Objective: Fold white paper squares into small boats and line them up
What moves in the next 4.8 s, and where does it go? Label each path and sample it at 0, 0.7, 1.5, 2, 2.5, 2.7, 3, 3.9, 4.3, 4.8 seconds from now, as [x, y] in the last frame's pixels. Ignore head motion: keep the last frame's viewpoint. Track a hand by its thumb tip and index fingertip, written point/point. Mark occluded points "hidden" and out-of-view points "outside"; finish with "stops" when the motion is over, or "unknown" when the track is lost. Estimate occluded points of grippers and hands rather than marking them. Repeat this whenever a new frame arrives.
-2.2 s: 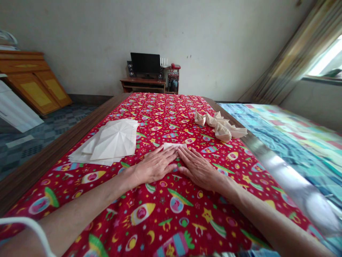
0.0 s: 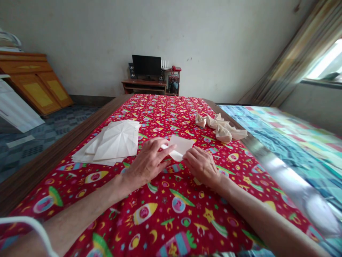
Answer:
left hand: [169, 158]/[176, 146] [173, 164]/[172, 167] [171, 159]/[165, 163] [171, 160]/[165, 163] [171, 160]/[165, 163] [171, 160]/[165, 163] [171, 159]/[165, 164] [169, 159]/[167, 157] [170, 157]/[169, 157] [171, 157]/[172, 150]
right hand: [185, 158]/[186, 161] [187, 169]/[185, 171] [187, 172]/[183, 168] [189, 175]/[182, 166] [189, 175]/[181, 164] [189, 174]/[182, 165] [188, 173]/[183, 168] [188, 172]/[185, 172] stops

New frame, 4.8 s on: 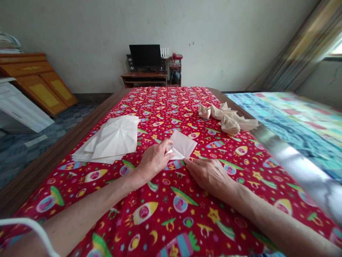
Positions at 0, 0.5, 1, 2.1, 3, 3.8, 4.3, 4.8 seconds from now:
folded white paper: [182, 145] [182, 145] [181, 147] [180, 145] [181, 145] [179, 142] [179, 153] [177, 152]
left hand: [172, 153]/[173, 145] [172, 154]/[173, 149] [173, 155]/[176, 151] [164, 168]/[179, 160] [169, 163]/[179, 156] [163, 147]/[168, 147] [166, 152]/[173, 153] [158, 168]/[175, 161]
right hand: [189, 168]/[188, 167] [189, 168]/[189, 168] [189, 167]/[188, 168] [188, 166]/[187, 165] [189, 165]/[187, 165] [189, 158]/[184, 147] [183, 170]/[183, 171] [187, 162]/[185, 165]

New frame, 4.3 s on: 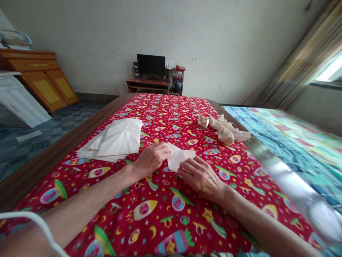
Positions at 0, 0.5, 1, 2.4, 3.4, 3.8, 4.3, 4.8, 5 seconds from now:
left hand: [167, 155]/[173, 156] [158, 170]/[174, 164] [163, 169]/[175, 166] [164, 174]/[177, 168] [165, 174]/[177, 170] [159, 175]/[175, 170] [166, 171]/[180, 164] [168, 175]/[177, 168] [174, 175]/[177, 167]
right hand: [182, 173]/[181, 174] [186, 166]/[183, 169] [181, 159]/[185, 163] [181, 159]/[185, 162] [177, 184]/[171, 166] [193, 183]/[184, 168] [180, 176]/[176, 167] [189, 171]/[187, 170] [186, 163]/[189, 168]

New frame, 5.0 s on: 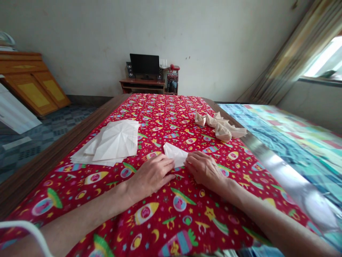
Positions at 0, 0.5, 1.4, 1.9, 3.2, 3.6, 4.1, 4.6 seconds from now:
folded white paper: [177, 155] [181, 162] [181, 159] [180, 159] [182, 159] [182, 160] [179, 161] [178, 160]
left hand: [174, 176]/[176, 168] [167, 166]/[172, 165] [175, 171]/[180, 162] [174, 171]/[179, 162] [172, 165]/[185, 162] [161, 167]/[178, 162] [152, 168]/[169, 166] [172, 159]/[167, 156]
right hand: [186, 163]/[189, 167] [171, 151]/[169, 152] [192, 158]/[191, 153] [190, 169]/[185, 165] [192, 157]/[194, 154] [196, 157]/[199, 157] [194, 162]/[190, 165] [188, 161]/[189, 160]

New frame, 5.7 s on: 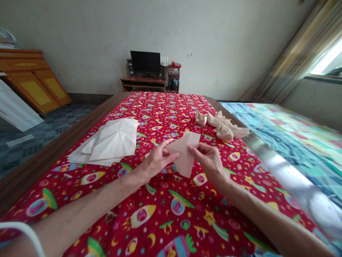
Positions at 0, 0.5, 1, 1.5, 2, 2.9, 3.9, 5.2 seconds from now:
folded white paper: [184, 152] [173, 165] [174, 164] [172, 162] [172, 158] [172, 156] [174, 154] [171, 155]
left hand: [180, 154]/[174, 139] [169, 160]/[174, 138] [170, 177]/[173, 165] [161, 172]/[164, 172] [159, 166]/[162, 166] [158, 157]/[154, 160] [172, 174]/[178, 163] [161, 163]/[167, 158]
right hand: [189, 146]/[187, 152] [188, 155]/[185, 153] [186, 174]/[183, 167] [186, 169]/[184, 169] [186, 167]/[186, 169] [185, 156]/[190, 161] [187, 156]/[189, 157] [176, 163]/[180, 163]

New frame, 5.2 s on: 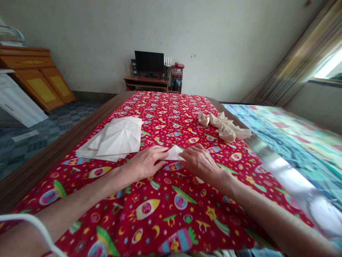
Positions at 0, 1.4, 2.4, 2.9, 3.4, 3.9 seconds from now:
folded white paper: [175, 153] [173, 141] [176, 154] [175, 158] stops
left hand: [165, 160]/[170, 156] [177, 148]/[176, 140] [173, 150]/[174, 152] [169, 155]/[175, 155] [167, 159]/[175, 153] [170, 160]/[172, 159]
right hand: [180, 161]/[183, 161] [179, 152]/[177, 155] [184, 151]/[183, 156] [184, 156]/[181, 157] [185, 158]/[182, 159] [183, 161]/[178, 157]

